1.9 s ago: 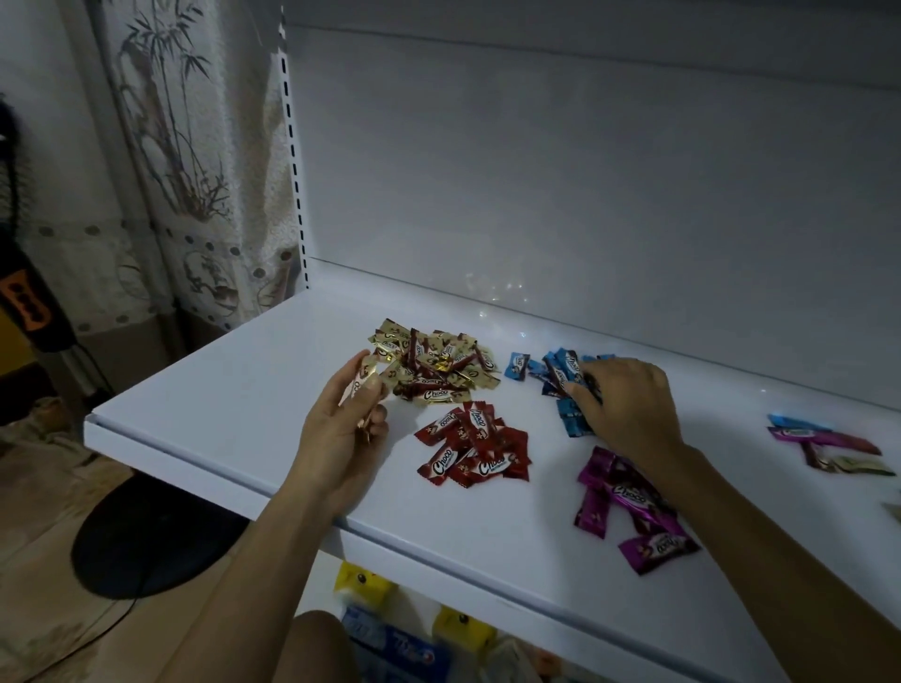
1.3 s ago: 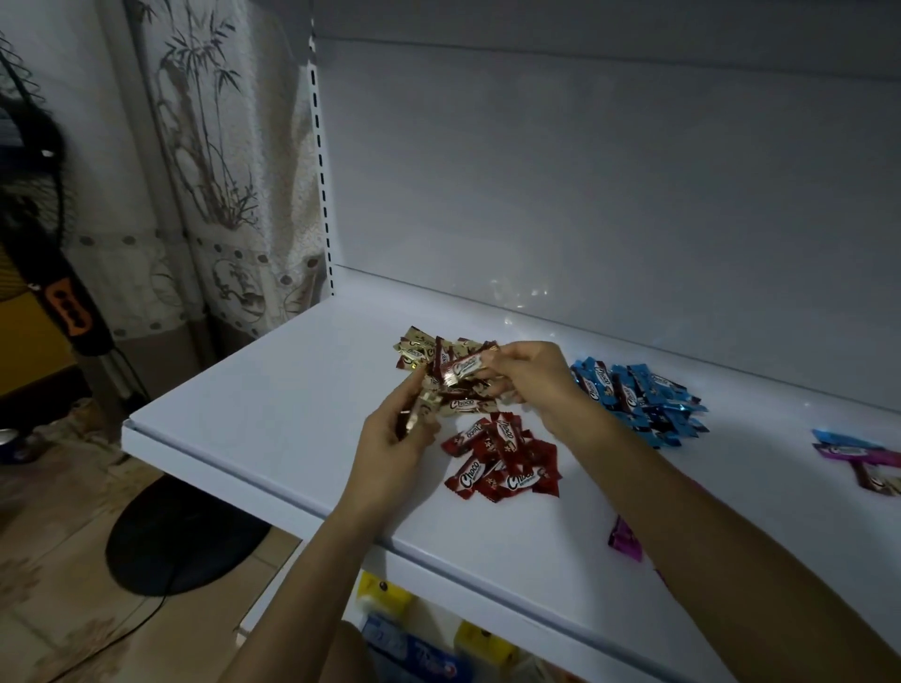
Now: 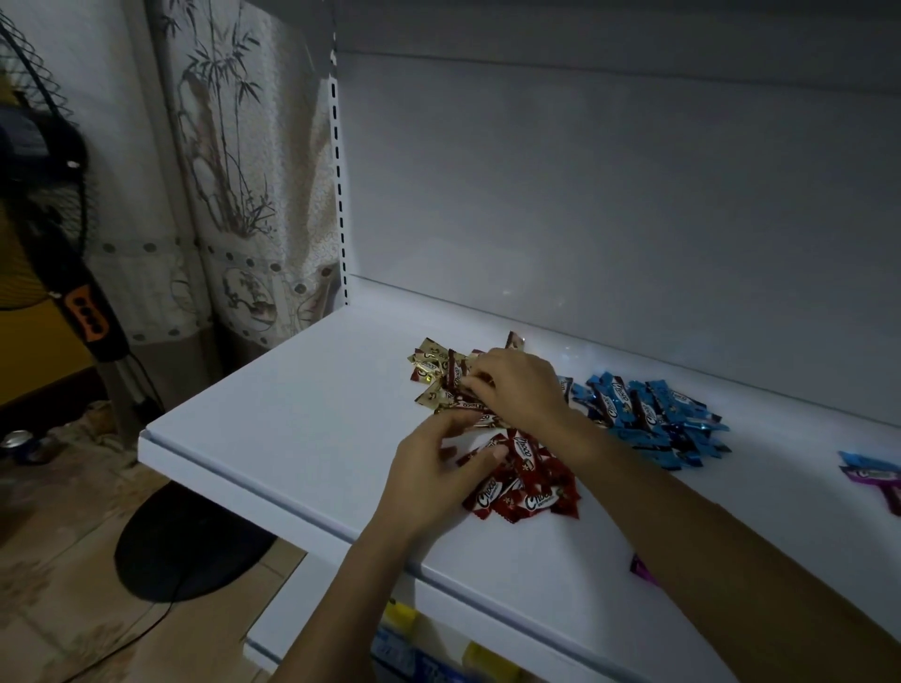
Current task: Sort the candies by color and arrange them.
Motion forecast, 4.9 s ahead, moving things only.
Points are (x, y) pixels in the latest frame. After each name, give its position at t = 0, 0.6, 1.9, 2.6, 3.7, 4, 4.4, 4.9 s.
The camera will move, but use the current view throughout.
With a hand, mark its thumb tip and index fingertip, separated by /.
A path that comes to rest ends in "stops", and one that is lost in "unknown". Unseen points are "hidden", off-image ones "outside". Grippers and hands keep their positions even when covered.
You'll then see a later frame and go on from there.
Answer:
bunch of mixed candies: (874, 475) (874, 475) outside outside (829, 463) (822, 479) (756, 448) (529, 393)
red candy: hidden hidden hidden hidden outside outside outside (685, 414)
left hand: (502, 441)/(488, 414) (695, 506)/(682, 463) outside outside outside outside (842, 464)/(855, 477) (570, 383)/(576, 400)
right hand: (466, 370)/(472, 376) (702, 474)/(699, 478) outside outside outside outside outside (681, 439)/(680, 432)

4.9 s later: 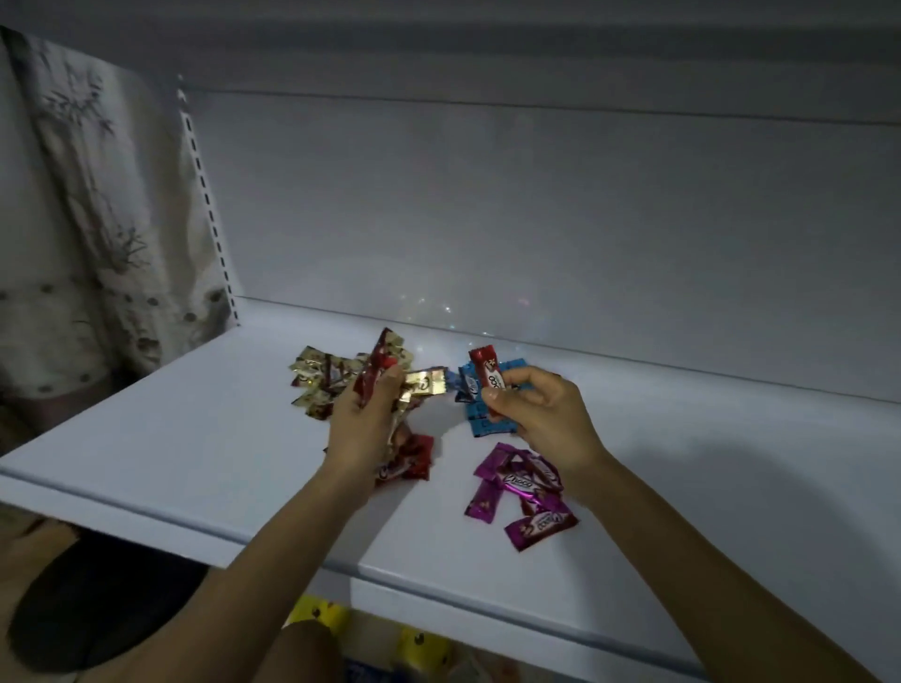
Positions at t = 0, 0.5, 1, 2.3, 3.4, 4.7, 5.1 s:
bunch of mixed candies: (391, 380) (300, 415) (307, 412) (309, 409) (419, 439) (294, 408) (286, 406)
red candy: (489, 373) (402, 411) hidden hidden hidden hidden hidden
pink candy: hidden hidden hidden (396, 364) (553, 471) hidden hidden
left hand: (393, 360)/(407, 375) (302, 398)/(313, 421) (307, 402)/(325, 405) (312, 400)/(329, 398) (420, 425)/(442, 453) (292, 390)/(314, 409) (282, 384)/(307, 397)
right hand: (486, 393)/(488, 389) (392, 413)/(397, 408) (394, 376)/(396, 364) (387, 357)/(371, 341) (426, 430)/(423, 414) (317, 336)/(319, 350) (308, 379)/(319, 380)

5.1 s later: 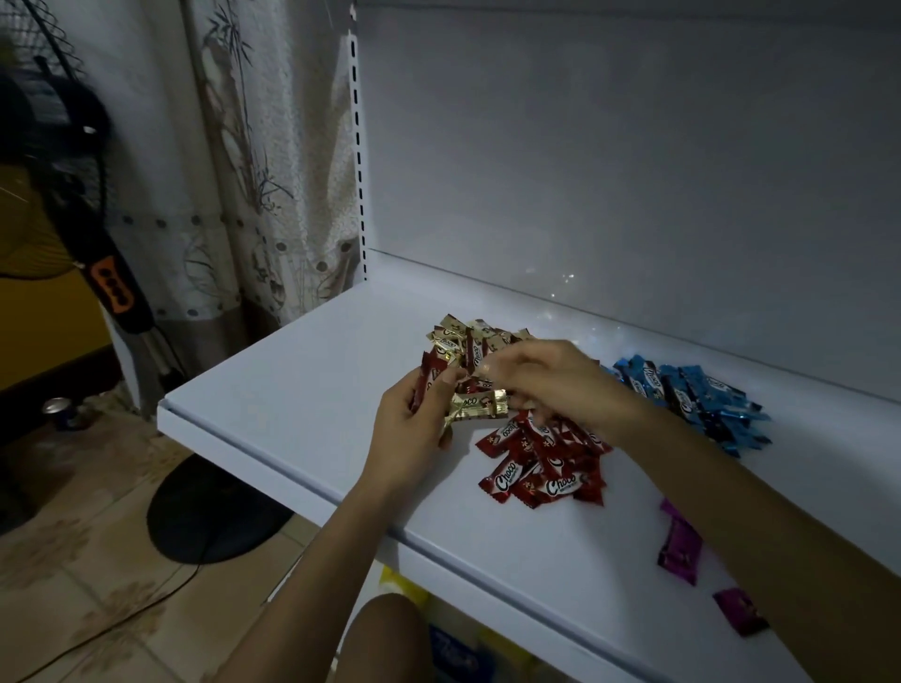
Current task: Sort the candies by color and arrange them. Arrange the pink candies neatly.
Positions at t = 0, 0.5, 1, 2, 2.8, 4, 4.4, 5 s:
bunch of mixed candies: (449, 391) (455, 392) (452, 387) (606, 516) (553, 504) (470, 392) (454, 403) (619, 463)
gold candy: (476, 404) (486, 363) hidden hidden hidden hidden hidden hidden
gold candy: hidden hidden hidden (617, 537) (559, 510) (519, 324) hidden hidden
blue candy: hidden hidden hidden hidden hidden (498, 380) (497, 388) (732, 394)
left hand: (450, 368)/(469, 384) (463, 383)/(478, 390) (452, 369)/(477, 372) (630, 463)/(654, 534) (522, 415)/(596, 429) (476, 391)/(492, 405) (485, 384)/(500, 390) (579, 365)/(666, 381)
right hand: (481, 367)/(482, 366) (507, 364)/(509, 361) (518, 331)/(521, 324) (629, 452)/(614, 482) (593, 459)/(578, 450) (531, 323)/(519, 331) (494, 367)/(490, 386) (753, 371)/(729, 382)

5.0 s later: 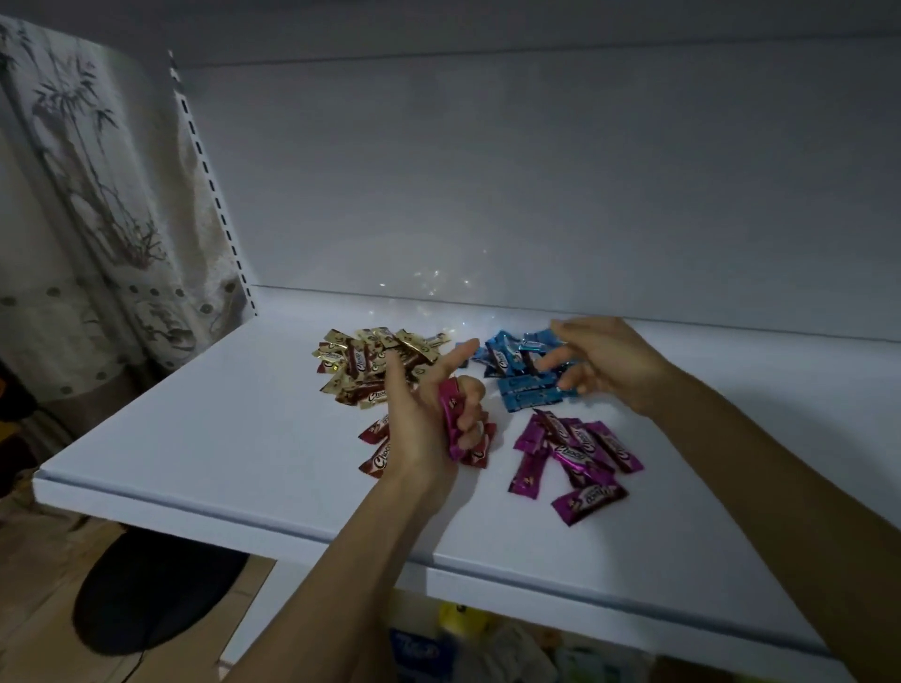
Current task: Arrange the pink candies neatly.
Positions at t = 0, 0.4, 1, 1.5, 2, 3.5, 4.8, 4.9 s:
bunch of pink candies: (570, 462) (570, 462) (583, 459) (592, 465) (592, 469) (680, 440) (679, 427) (680, 427)
pink candy: hidden hidden hidden hidden hidden (776, 412) (802, 439) (802, 441)
left hand: (400, 344)/(482, 342) (549, 414)/(515, 313) (638, 519)/(581, 400) (645, 507)/(610, 445) (655, 495)/(629, 452) (735, 434)/(751, 429) (755, 434)/(712, 447) (745, 442)/(713, 450)
right hand: (548, 321)/(542, 333) (522, 413)/(538, 443) (594, 480)/(579, 457) (619, 454)/(601, 457) (643, 450)/(620, 448) (788, 413)/(779, 411) (821, 448)/(790, 422) (819, 448)/(788, 423)

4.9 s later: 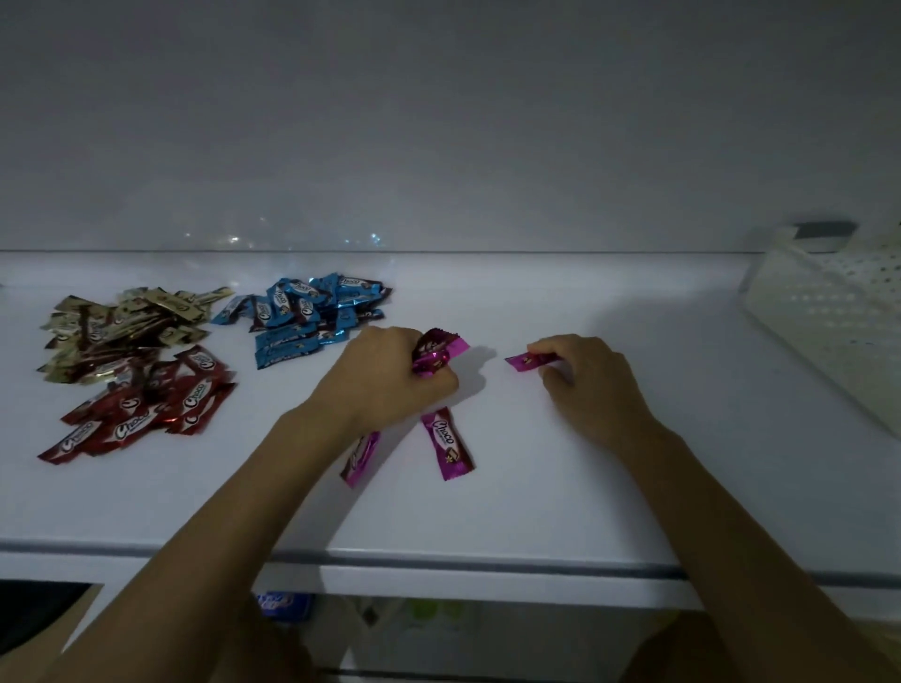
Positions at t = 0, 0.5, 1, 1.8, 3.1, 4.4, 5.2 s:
bunch of pink candies: (429, 360) (384, 337) (365, 310) (440, 300) (429, 315) (521, 316) (508, 319)
pink candy: (534, 360) (537, 357) (537, 357) (537, 357) (538, 344) (614, 287) (614, 287)
pink candy: (446, 442) (445, 445) (432, 396) hidden hidden hidden hidden
pink candy: hidden hidden hidden hidden hidden (548, 321) (598, 335)
left hand: (454, 370)/(421, 383) (403, 344)/(410, 357) (388, 297)/(402, 308) (461, 289)/(464, 281) (441, 300)/(459, 308) (536, 306)/(538, 334) (524, 306)/(527, 333)
right hand: (549, 365)/(530, 344) (407, 430)/(455, 412) (412, 339)/(397, 369) (439, 256)/(434, 261) (526, 341)/(528, 324) (542, 339)/(546, 337) (604, 305)/(639, 308)

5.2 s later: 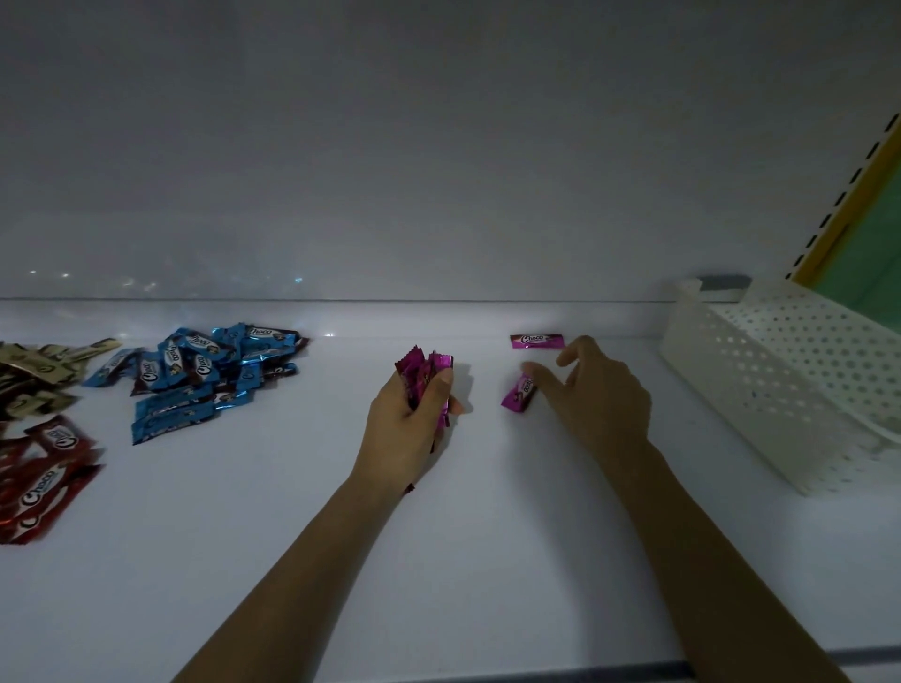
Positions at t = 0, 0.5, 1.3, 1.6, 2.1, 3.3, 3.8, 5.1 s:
pink candy: (521, 391) (524, 380) (545, 351) stops
pink candy: hidden hidden hidden hidden (487, 371) hidden (539, 382) (563, 361)
left hand: (442, 367)/(447, 394) (443, 366)/(447, 391) (448, 370)/(449, 397) (447, 370)/(459, 392) (432, 368)/(452, 397) (428, 366)/(445, 390) (430, 367)/(446, 394) (466, 384)/(475, 401)
right hand: (526, 360)/(562, 361) (547, 386)/(541, 362) (535, 379)/(534, 364) (535, 379)/(531, 370) (499, 363)/(494, 364) (489, 390)/(497, 378) (540, 374)/(545, 377) (511, 362)/(505, 368)

